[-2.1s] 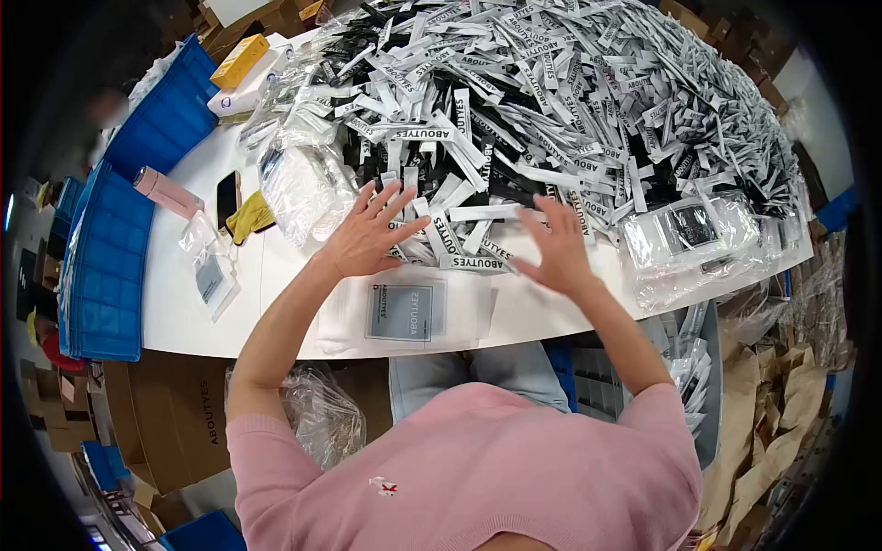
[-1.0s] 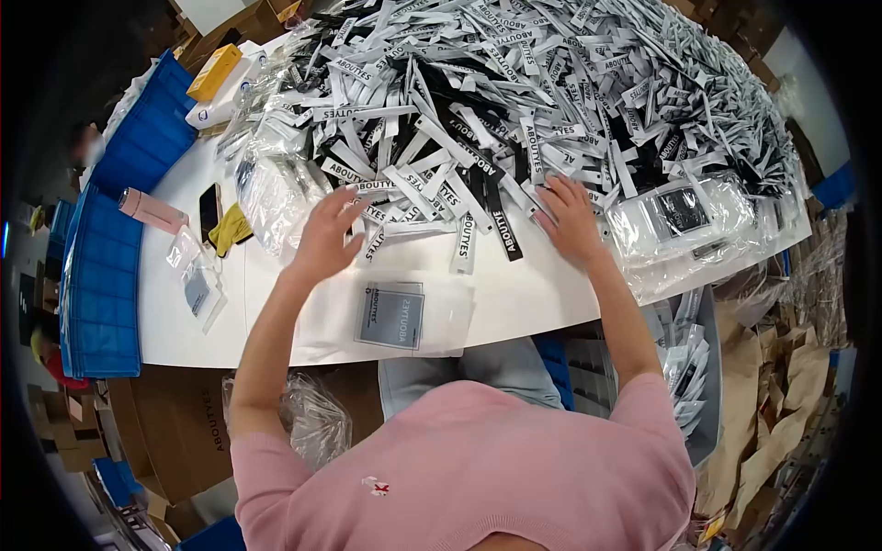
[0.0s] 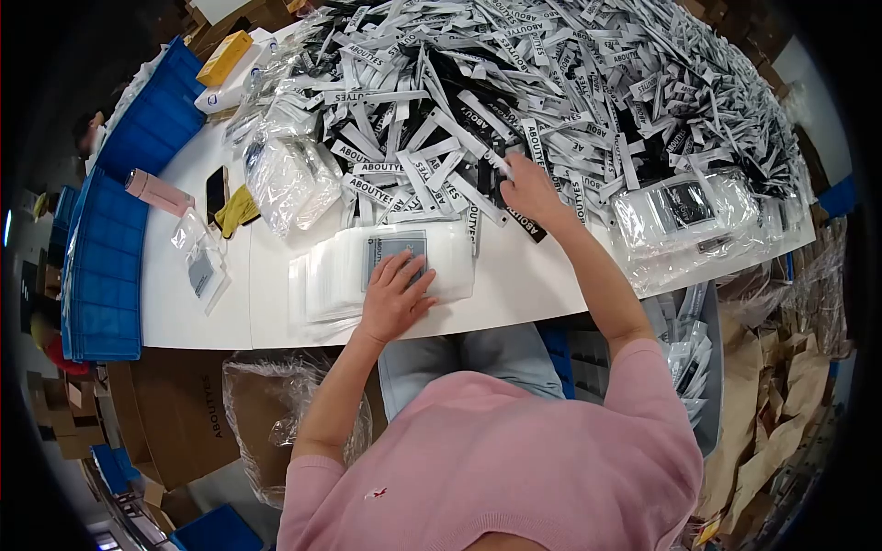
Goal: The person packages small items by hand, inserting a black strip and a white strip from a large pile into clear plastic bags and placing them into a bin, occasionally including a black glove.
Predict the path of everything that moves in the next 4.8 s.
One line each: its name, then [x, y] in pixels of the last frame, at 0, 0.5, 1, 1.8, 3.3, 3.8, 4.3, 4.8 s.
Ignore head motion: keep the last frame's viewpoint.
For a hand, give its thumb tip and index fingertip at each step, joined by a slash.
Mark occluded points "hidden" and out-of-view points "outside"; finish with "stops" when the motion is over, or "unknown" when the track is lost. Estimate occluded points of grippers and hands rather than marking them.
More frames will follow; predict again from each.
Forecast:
stack of clear printed plastic bags: [383, 271] [364, 274] stops
clear printed plastic bag: [402, 259] [401, 257] [403, 257] [414, 256] [447, 240] [468, 219] [480, 207] [423, 168]
pair of black and white strips: hidden [484, 128] [533, 217] [521, 246] [468, 262] [468, 270] [472, 268] [464, 216]
left hand: [433, 303]/[432, 273] [408, 279]/[411, 265] [411, 264]/[410, 250] [428, 279]/[446, 255] [438, 261]/[451, 261] [452, 274]/[456, 258] [447, 267]/[460, 242] [456, 259]/[465, 217]
right hand: [508, 178]/[509, 163] [475, 148]/[489, 135] [510, 216]/[511, 222] [495, 241]/[502, 255] [449, 268]/[454, 263] [459, 278]/[462, 261] [453, 276]/[459, 261] [447, 240]/[453, 244]

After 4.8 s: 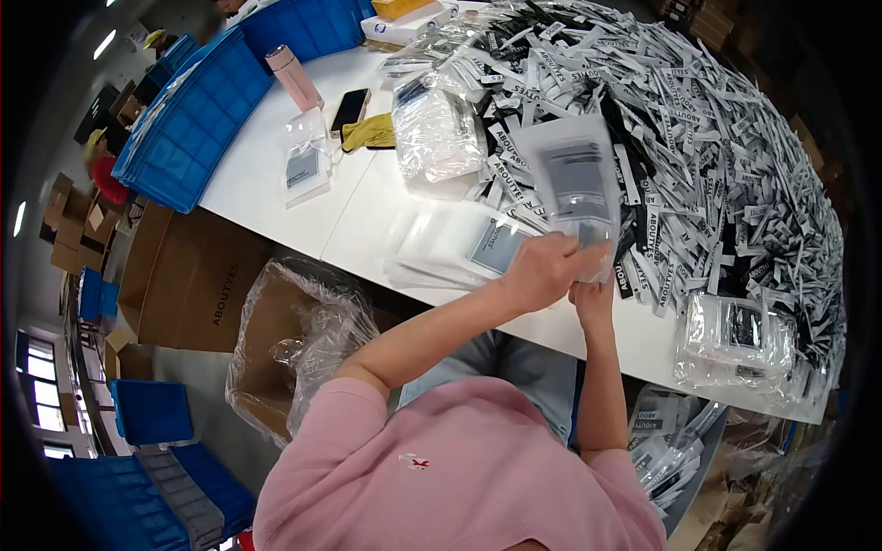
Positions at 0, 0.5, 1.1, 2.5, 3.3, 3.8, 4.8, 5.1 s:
clear printed plastic bag: [576, 186] [552, 205] [519, 271] hidden hidden hidden hidden hidden
pair of black and white strips: [590, 242] [553, 223] [507, 271] hidden hidden hidden hidden hidden
clear printed plastic bag: hidden hidden hidden [514, 250] [526, 231] [549, 256] [634, 253] [602, 173]
pair of black and white strips: hidden hidden hidden [655, 237] [623, 294] [608, 270] [587, 279] [612, 248]
left hand: [571, 273]/[601, 243] [547, 269]/[576, 226] [552, 240]/[556, 236] [526, 293]/[547, 268] [518, 237]/[514, 237] [555, 291]/[580, 284] [579, 271]/[601, 252] [573, 215]/[620, 197]
right hand: [569, 255]/[566, 261] [548, 269]/[546, 267] [586, 264]/[569, 268] [644, 264]/[650, 254] [612, 287]/[615, 285] [594, 273]/[587, 282] [578, 286]/[591, 273] [594, 253]/[621, 238]

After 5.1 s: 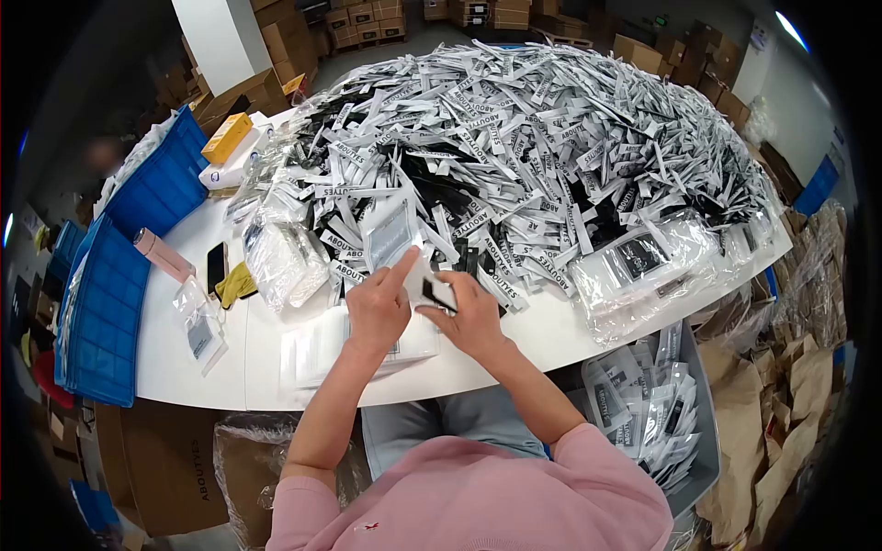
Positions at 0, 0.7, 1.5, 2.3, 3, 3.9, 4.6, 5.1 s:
clear printed plastic bag: [394, 238] [410, 280] [398, 371] [604, 382] hidden hidden hidden hidden
pair of black and white strips: [438, 292] [415, 298] [397, 368] [602, 378] hidden hidden hidden hidden
clear printed plastic bag: hidden hidden hidden [377, 329] [377, 329] [376, 320] [398, 311] [411, 288]
pair of black and white strips: hidden hidden hidden hidden [475, 255] [487, 319] [458, 306] [419, 325]
left hand: [392, 285]/[416, 249] [413, 323]/[422, 276] [418, 320]/[411, 328] [375, 348]/[372, 335] [385, 347]/[389, 325] [379, 322]/[380, 315] [422, 345]/[422, 318] [410, 331]/[417, 318]
right hand: [425, 305]/[441, 279] [426, 326]/[427, 331] [431, 329]/[433, 333] [620, 330]/[623, 324] [462, 263]/[472, 264] [465, 315]/[468, 325] [436, 314]/[439, 325] [420, 328]/[423, 319]

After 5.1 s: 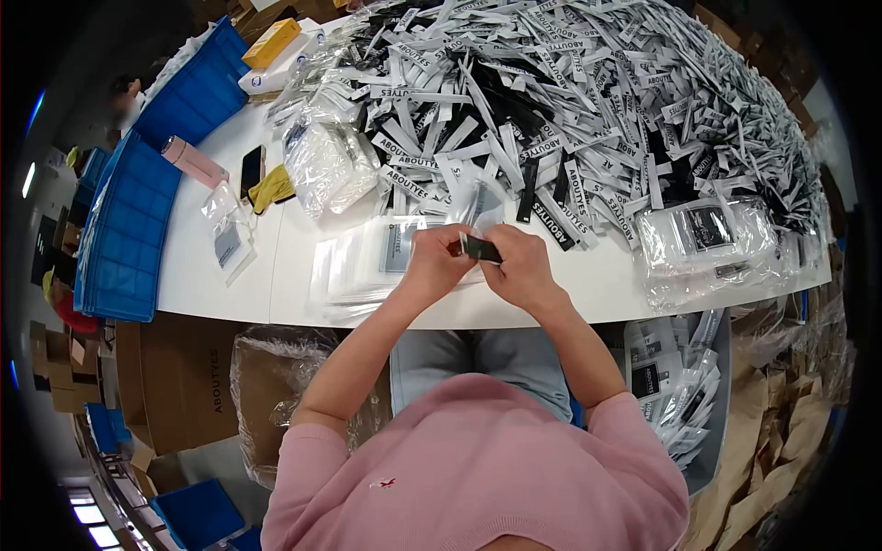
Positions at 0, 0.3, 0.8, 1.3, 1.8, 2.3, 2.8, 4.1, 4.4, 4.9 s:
clear printed plastic bag: [477, 204] [503, 212] [460, 180] [435, 205] [434, 249] [433, 280] [564, 321] hidden hidden hidden
pair of black and white strips: [481, 248] [483, 256] [479, 219] [431, 211] [418, 255] [434, 288] [565, 326] hidden hidden hidden
clear printed plastic bag: hidden hidden hidden hidden hidden hidden [424, 246] [424, 246] [424, 246] [446, 222]
pair of black and white strips: hidden hidden hidden hidden hidden hidden hidden [564, 226] [597, 200] [538, 252]
left hand: [467, 252]/[476, 240] [465, 249]/[484, 226] [461, 246]/[489, 208] [473, 266]/[487, 215] [443, 225]/[448, 212] [454, 230]/[442, 238] [434, 249]/[427, 249] [425, 273]/[422, 242] [423, 269]/[421, 241] [425, 248]/[444, 222]
right hand: [480, 251]/[486, 242] [478, 261]/[484, 244] [464, 240]/[465, 227] [470, 253]/[469, 254] [488, 239]/[473, 243] [481, 261]/[479, 261] [597, 295]/[597, 294] [555, 232]/[561, 222] [581, 196]/[578, 200] [522, 247]/[531, 255]

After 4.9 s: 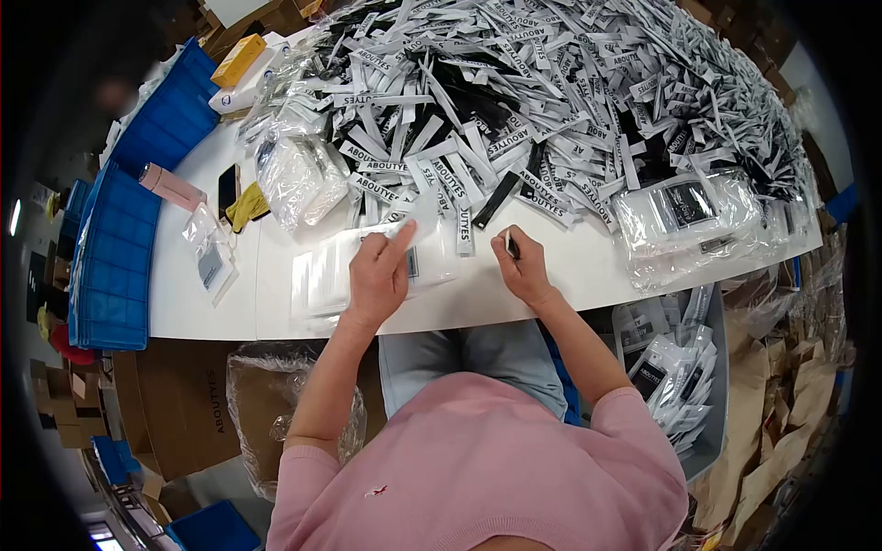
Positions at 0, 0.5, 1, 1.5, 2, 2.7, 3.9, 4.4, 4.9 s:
clear printed plastic bag: [412, 225] [433, 231] [439, 199] [430, 176] [419, 213] [411, 226] [590, 317] hidden hidden
pair of black and white strips: [511, 245] [502, 217] [459, 246] [483, 222] [436, 248] hidden [588, 323] hidden hidden
left hand: [395, 252]/[410, 225] [447, 270]/[454, 243] [444, 254]/[450, 248] [420, 228]/[447, 192] [420, 241]/[420, 194] [423, 233]/[450, 185] [424, 269]/[420, 272] [546, 493]/[570, 484] [484, 549]/[506, 544]
right hand: [494, 241]/[505, 249] [477, 230]/[483, 248] [456, 254]/[460, 244] [464, 232]/[475, 219] [430, 250]/[427, 251] [452, 249]/[438, 247] [614, 291]/[616, 291] [526, 182]/[531, 172] [543, 183]/[534, 174]

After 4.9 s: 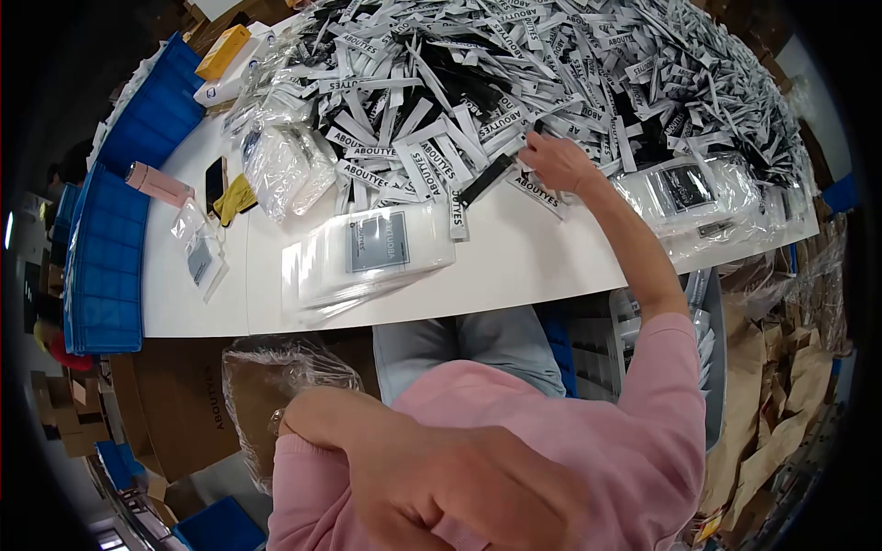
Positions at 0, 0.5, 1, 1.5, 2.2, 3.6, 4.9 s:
clear printed plastic bag: [382, 241] [382, 241] [392, 229] [437, 224] [445, 202] [358, 202] [407, 303]
pair of black and white strips: [536, 132] [554, 181] [493, 238] [465, 235] [446, 253] [375, 203] [414, 301]
left hand: outside [413, 272]/[412, 239] [397, 244]/[404, 217] [449, 257]/[445, 245] [428, 236]/[429, 219] [434, 266]/[458, 213] [424, 257]/[420, 254]
right hand: [537, 166]/[527, 156] [534, 171]/[532, 183] [472, 232]/[487, 237] [449, 255]/[452, 245] [437, 261]/[437, 247] [431, 240]/[428, 238] [433, 258]/[435, 255]

